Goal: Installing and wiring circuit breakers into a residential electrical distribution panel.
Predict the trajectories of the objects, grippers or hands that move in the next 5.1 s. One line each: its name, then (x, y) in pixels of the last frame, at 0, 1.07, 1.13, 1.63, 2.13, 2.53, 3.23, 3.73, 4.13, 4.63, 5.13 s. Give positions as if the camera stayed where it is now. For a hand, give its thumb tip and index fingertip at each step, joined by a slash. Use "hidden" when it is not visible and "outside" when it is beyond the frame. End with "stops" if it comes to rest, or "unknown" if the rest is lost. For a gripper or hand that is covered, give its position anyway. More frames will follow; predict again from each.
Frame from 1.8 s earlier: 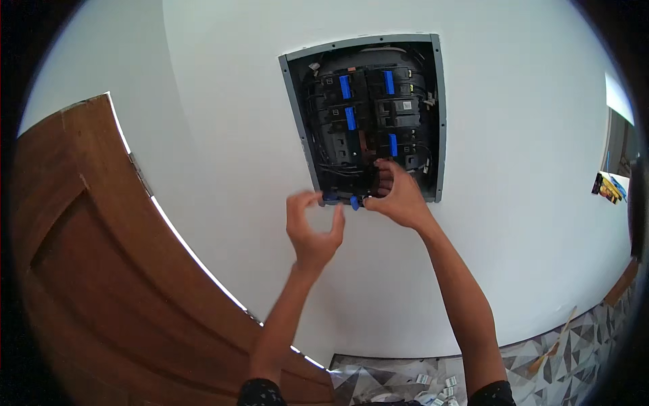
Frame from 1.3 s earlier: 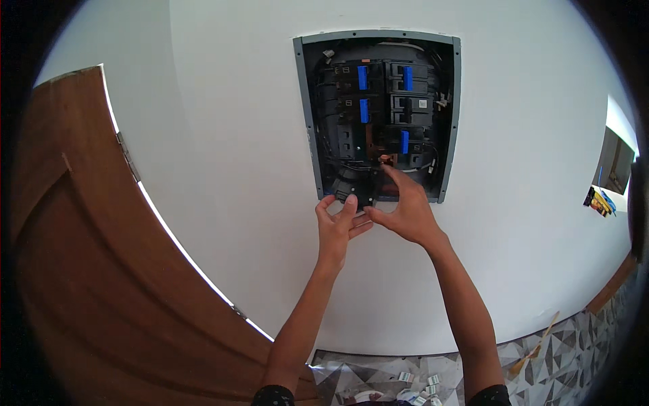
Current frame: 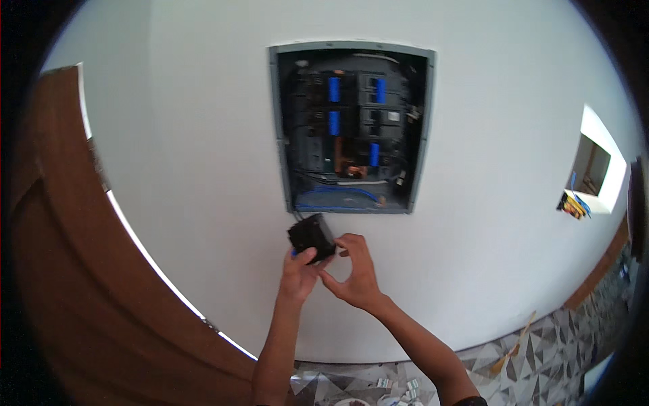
black circuit breaker with blue switch: (562, 202) (563, 206) (564, 203) (571, 199) (585, 196) (544, 244) (378, 199) (379, 186) (376, 180) (393, 183) (395, 182)
left hand: (311, 250)/(315, 232) (307, 261)/(317, 231) (309, 261)/(317, 231) (305, 283)/(316, 248) (308, 302)/(319, 267) (430, 321)/(425, 291) (396, 214)/(355, 195) (377, 186)/(358, 174) (369, 176)/(364, 165) (357, 179)/(364, 170) (349, 180)/(362, 169)
right hand: (325, 271)/(336, 238) (565, 202)/(564, 193) (561, 201)/(560, 195) (566, 191)/(567, 185) (587, 206)/(590, 195) (544, 264)/(561, 239) (408, 214)/(407, 190) (397, 196)/(400, 172) (403, 197)/(413, 180) (379, 212)/(395, 194) (374, 198)/(386, 189)

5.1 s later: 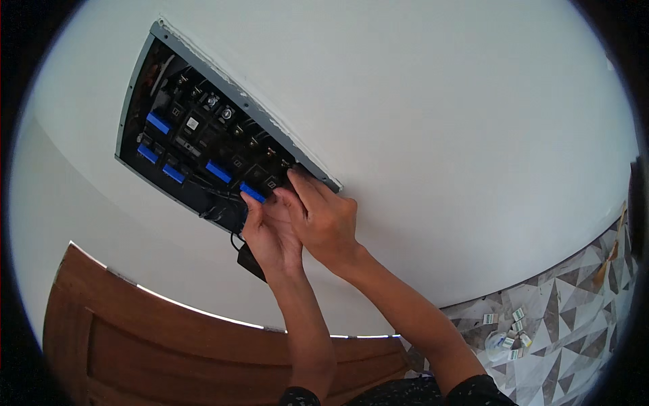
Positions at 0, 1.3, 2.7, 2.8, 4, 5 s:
black circuit breaker with blue switch: (262, 183) (276, 162) (272, 169) (274, 167) (268, 164) hidden
left hand: (240, 198)/(255, 170) (259, 192)/(278, 159) (266, 190)/(285, 160) (267, 191)/(286, 160) (268, 181)/(289, 149) (311, 258)/(318, 246)
right hand: (286, 193)/(293, 174) (252, 169)/(301, 109) (251, 174)/(283, 149) (256, 174)/(285, 150) (249, 180)/(279, 163) (465, 253)/(464, 242)

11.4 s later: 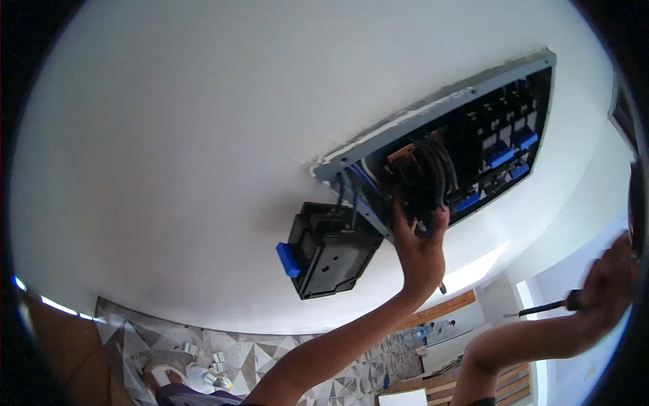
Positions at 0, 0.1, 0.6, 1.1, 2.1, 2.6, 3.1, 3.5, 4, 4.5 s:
black circuit breaker with blue switch: (418, 199) (419, 201) (414, 206) (419, 206) (420, 205) (422, 205) (417, 210) (421, 201) (389, 192) (389, 195)
screwdriver with black and orange handle: (568, 302) (528, 295) (443, 287) (437, 290) (440, 286) (490, 269) (568, 230) (535, 185) (565, 302) (478, 318)
left hand: (443, 213)/(407, 188) (442, 214)/(409, 187) (428, 216)/(409, 192) (429, 218)/(412, 194) (428, 222)/(402, 187) (430, 219)/(396, 189) (448, 211)/(392, 193) (449, 202)/(390, 186) (422, 199)/(356, 177) (424, 193)/(378, 151)
right hand: (604, 245)/(591, 260) (523, 246)/(532, 255) (433, 219)/(443, 230) (434, 212)/(444, 227) (437, 208)/(445, 224) unknown

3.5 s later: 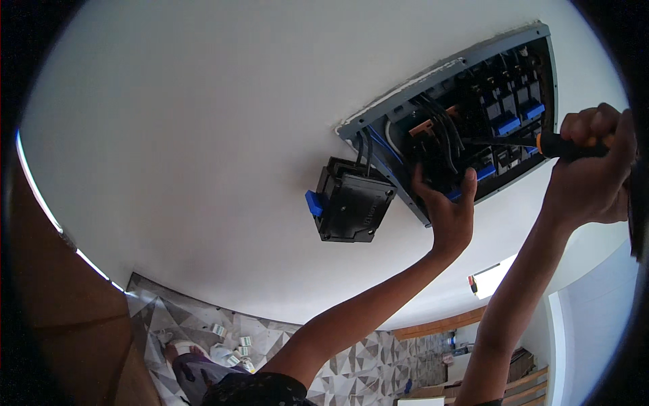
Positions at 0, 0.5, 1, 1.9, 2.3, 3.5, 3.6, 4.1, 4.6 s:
black circuit breaker with blue switch: (443, 175) (414, 165) (413, 166) (426, 176) (429, 181) (433, 179) (437, 183) (445, 184) (450, 190)
screwdriver with black and orange handle: (535, 143) (586, 288) (504, 317) (463, 273) (476, 280) hidden hidden hidden hidden
left hand: (467, 174)/(416, 162) (441, 168)/(386, 154) (439, 159)/(403, 127) (430, 198)/(424, 167) (429, 200)/(425, 176) (413, 169)/(412, 160) (400, 159)/(416, 155) (355, 175)/(396, 170) (388, 190)/(407, 168)

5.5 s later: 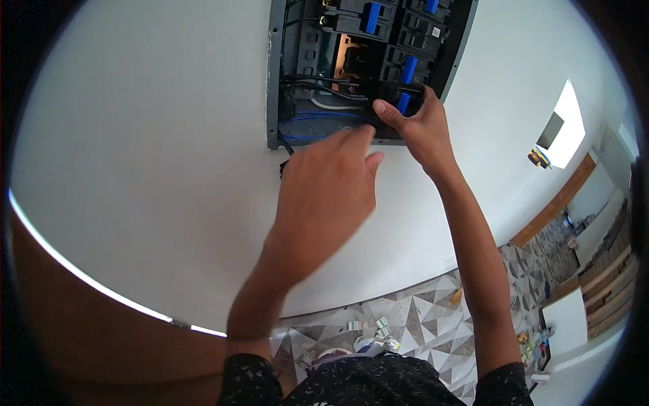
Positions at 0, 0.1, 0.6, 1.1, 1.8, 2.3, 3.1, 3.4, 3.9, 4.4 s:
black circuit breaker with blue switch: (400, 103) (395, 101) (386, 96) (399, 91) (391, 89) (390, 88) (387, 87) (369, 101) (371, 97) (383, 101)
left hand: (383, 160)/(367, 132) (391, 137)/(360, 121) (409, 114)/(353, 108) (396, 81)/(361, 73) (412, 104)/(345, 83) (389, 69)/(337, 63) (385, 87)/(349, 83) (364, 90)/(317, 81) (368, 90)/(341, 101) (365, 105)/(354, 101)
right hand: (374, 104)/(400, 93) (371, 101)/(398, 91) (364, 99)/(386, 96) (381, 84)/(391, 80) (370, 83)/(397, 78) (382, 65)/(398, 77) (382, 76)/(402, 87) (361, 102)/(388, 93) (363, 108)/(385, 101) (392, 106)/(385, 98)

